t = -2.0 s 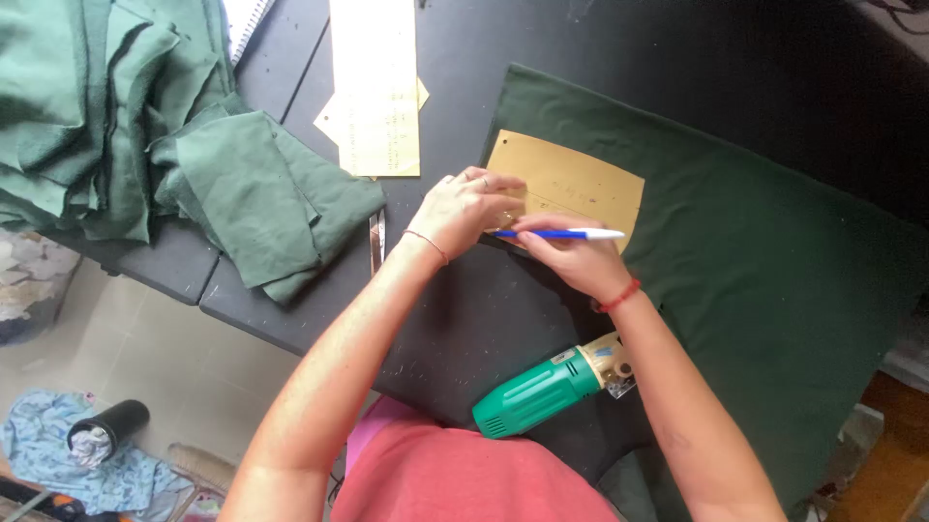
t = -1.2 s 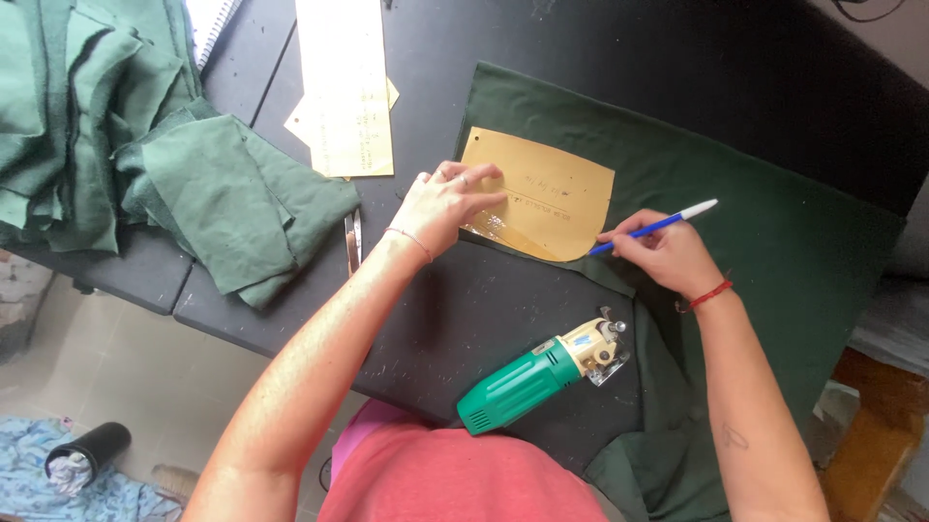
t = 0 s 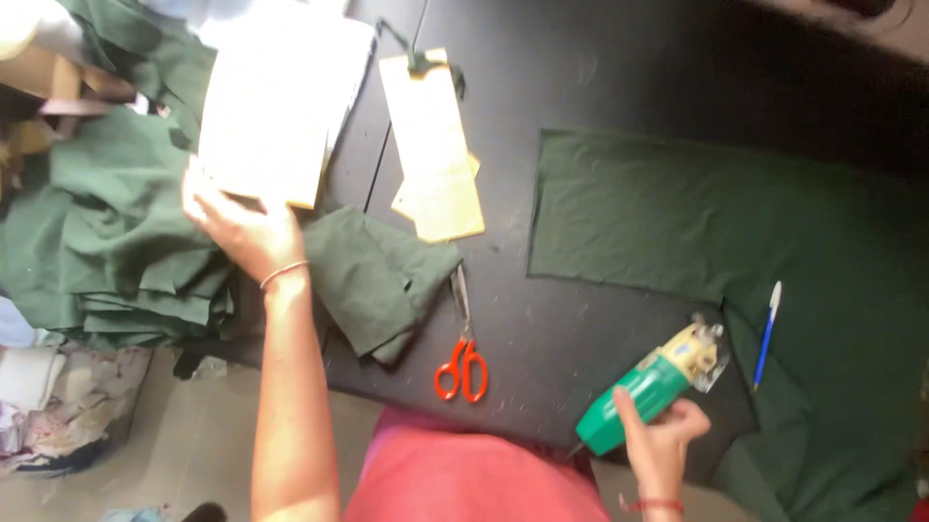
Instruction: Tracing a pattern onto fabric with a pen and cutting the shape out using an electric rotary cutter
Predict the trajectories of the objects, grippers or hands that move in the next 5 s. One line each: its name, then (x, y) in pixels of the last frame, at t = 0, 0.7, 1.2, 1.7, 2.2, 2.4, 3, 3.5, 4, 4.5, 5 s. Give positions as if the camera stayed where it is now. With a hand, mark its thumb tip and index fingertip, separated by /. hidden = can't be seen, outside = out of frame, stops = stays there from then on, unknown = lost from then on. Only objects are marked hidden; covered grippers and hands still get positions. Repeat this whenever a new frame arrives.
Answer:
curved tan pocket pattern: (264, 128) (256, 151) stops
green electric rotary cutter: (653, 386) (628, 416) (627, 353) (668, 333) (712, 285) (716, 260) (752, 209) (717, 188) (655, 173) (569, 170) (736, 384)
pocket-shaped green fabric piece: hidden hidden hidden hidden hidden hidden hidden hidden hidden (578, 224) (580, 316)
left hand: (250, 197)/(207, 179) (594, 285)/(607, 274) (600, 283)/(626, 269) (601, 286)/(626, 270) (604, 287)/(629, 269) (609, 279)/(631, 261) (610, 249)/(616, 255) (608, 250)/(610, 258) (604, 253)/(605, 262) (618, 282)/(619, 276) (562, 402)/(567, 403)
right hand: (621, 400)/(676, 415) (622, 406)/(615, 397) (608, 323)/(635, 335) (637, 290)/(659, 310) (672, 267)/(696, 269) (675, 241)/(700, 242) (765, 235)/(749, 200) (737, 208)/(714, 179) (670, 190)/(651, 164) (582, 190)/(567, 153) (722, 421)/(730, 375)

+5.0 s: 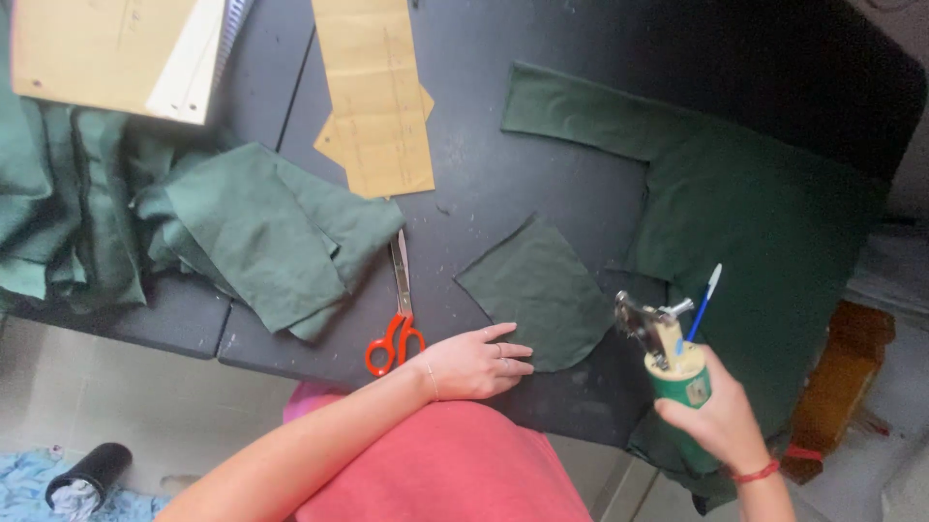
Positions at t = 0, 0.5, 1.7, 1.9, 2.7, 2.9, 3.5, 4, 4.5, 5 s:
green electric rotary cutter: (675, 368) (611, 435) (596, 389) (586, 394) (563, 387) (558, 382) (540, 355) (523, 335) (502, 325) (433, 381)
left hand: (508, 380)/(513, 380) (467, 371)/(477, 381) (396, 320)/(401, 308) (396, 320)/(401, 307) (389, 317)/(396, 305) stops
right hand: (659, 407)/(674, 362) (609, 472)/(610, 428) (595, 434)/(594, 377) (581, 435)/(585, 382) (550, 424)/(564, 374) (541, 416)/(559, 365) (522, 390)/(542, 347) (502, 366)/(528, 327) (474, 359)/(503, 319) (409, 374)/(433, 370)

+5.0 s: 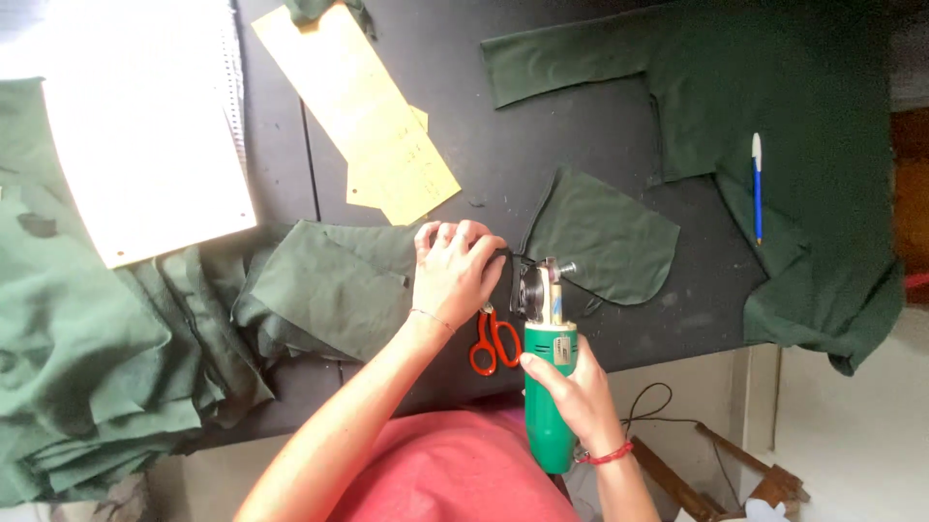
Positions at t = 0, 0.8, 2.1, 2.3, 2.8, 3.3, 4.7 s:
green electric rotary cutter: (549, 355) (529, 334) (556, 254) (566, 232) (694, 317) (732, 356) (641, 323)
pocket-shaped green fabric piece: (607, 235) (607, 235) (607, 235) (607, 235) (607, 235) (607, 235) (363, 456)
thin green fabric trimming: (515, 261) (526, 232) (529, 222) (529, 221) (533, 251) (535, 519) hidden
left hand: (498, 250)/(497, 247) (503, 250)/(500, 249) (495, 257)/(493, 256) (495, 258)/(493, 257) (516, 265)/(507, 263) (496, 489)/(483, 492) (330, 417)/(310, 384)
right hand: (526, 358)/(542, 347) (506, 310)/(534, 319) (532, 209)/(566, 232) (550, 193)/(584, 215) (683, 329)/(692, 307) (724, 379)/(730, 341) (614, 350)/(648, 324)

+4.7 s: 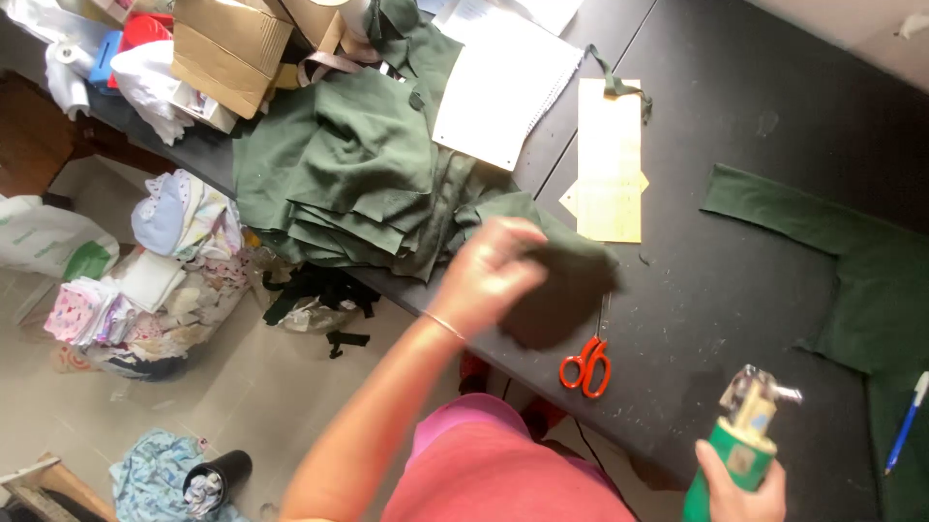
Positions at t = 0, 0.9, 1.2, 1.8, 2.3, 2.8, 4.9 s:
blue and white pen: (907, 423) (907, 423) (907, 423) (907, 423) (907, 423) (907, 423) outside
green electric rotary cutter: (737, 449) (683, 351) (674, 351) stops
large dark green fabric: (878, 283) (878, 283) (878, 283) (878, 283) (878, 283) outside hidden
pocket-shaped green fabric piece: (559, 287) (365, 119) (414, 116) (414, 116) hidden hidden hidden
left hand: (534, 271)/(542, 243) (430, 128)/(418, 102) (410, 136)/(408, 131) (507, 124)/(519, 106) (849, 453)/(821, 392) (897, 332)/(831, 307) unknown
right hand: (703, 443)/(745, 452) (656, 347)/(719, 349) (672, 380)/(715, 378) outside outside outside outside

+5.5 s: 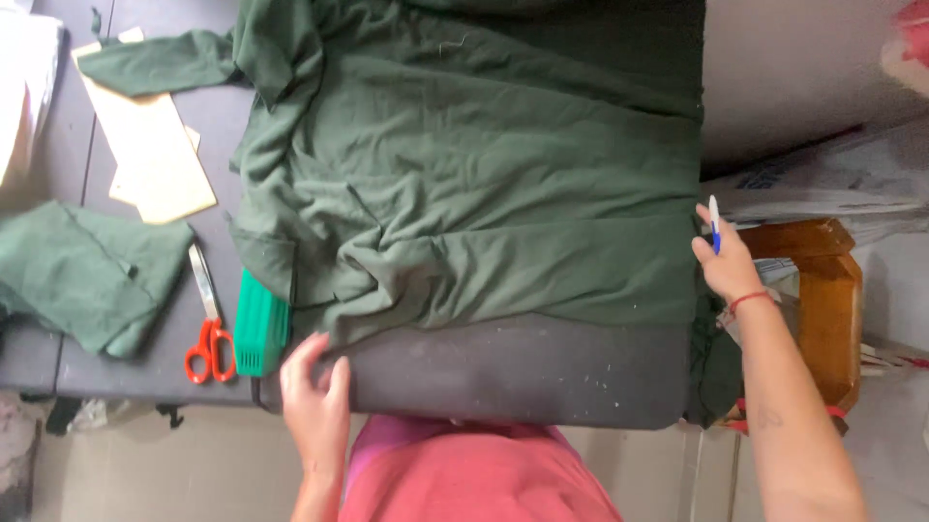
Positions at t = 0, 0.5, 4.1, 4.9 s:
blue and white pen: (716, 232) (727, 241) (831, 482) (849, 453)
large dark green fabric: (486, 167) (478, 187) (488, 248) (480, 232)
left hand: (341, 363)/(328, 340) (362, 323)/(348, 315) (324, 420)/(330, 429) (293, 396)/(294, 402)
right hand: (698, 243)/(700, 211) (710, 269)/(713, 249) (814, 422)/(790, 449) (819, 410)/(811, 437)

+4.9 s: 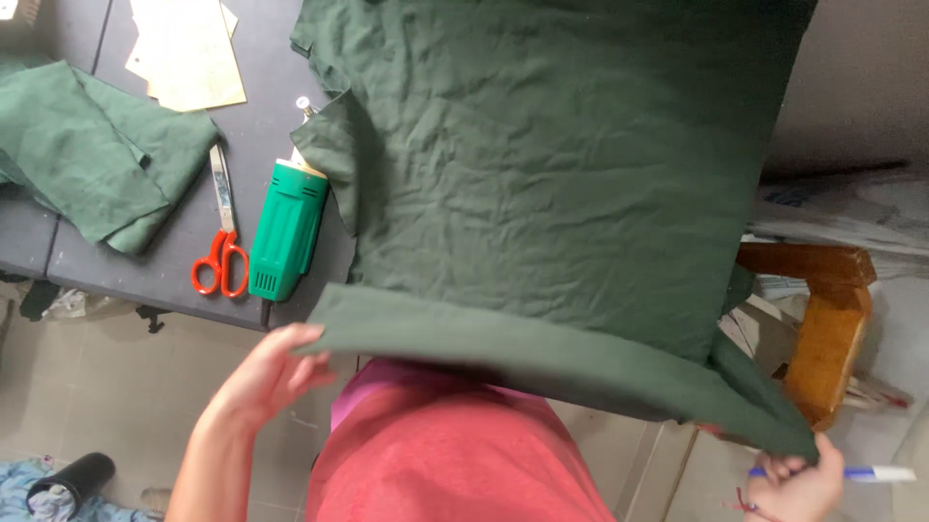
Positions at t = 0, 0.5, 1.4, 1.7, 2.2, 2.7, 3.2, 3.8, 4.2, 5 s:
blue and white pen: (839, 474) (838, 458) (796, 357) (661, 330) (590, 352) (748, 323) (590, 332) (565, 340) (511, 319) (531, 300)
curved tan pocket pattern: outside outside outside outside outside outside outside outside outside (435, 283)
large dark green fabric: (552, 196) (548, 192) (538, 189) (537, 197) (555, 208) (540, 195) (550, 170) stops
left hand: (317, 330)/(316, 335) (322, 297)/(315, 317) (344, 230)/(367, 221) (530, 323)/(543, 299) (414, 296)/(404, 253) (508, 325)/(524, 286) (543, 333)/(560, 288) (383, 252)/(383, 213) (75, 28)/outside (351, 307)/(375, 298)
right hand: (821, 431)/(807, 454) (831, 419)/(816, 445) (780, 329)/(761, 335) (637, 331)/(618, 336) (579, 357)/(582, 363) (729, 325)/(732, 314) (581, 332)/(566, 340) (557, 351)/(560, 368) (492, 321)/(485, 331) (504, 301)/(512, 301)

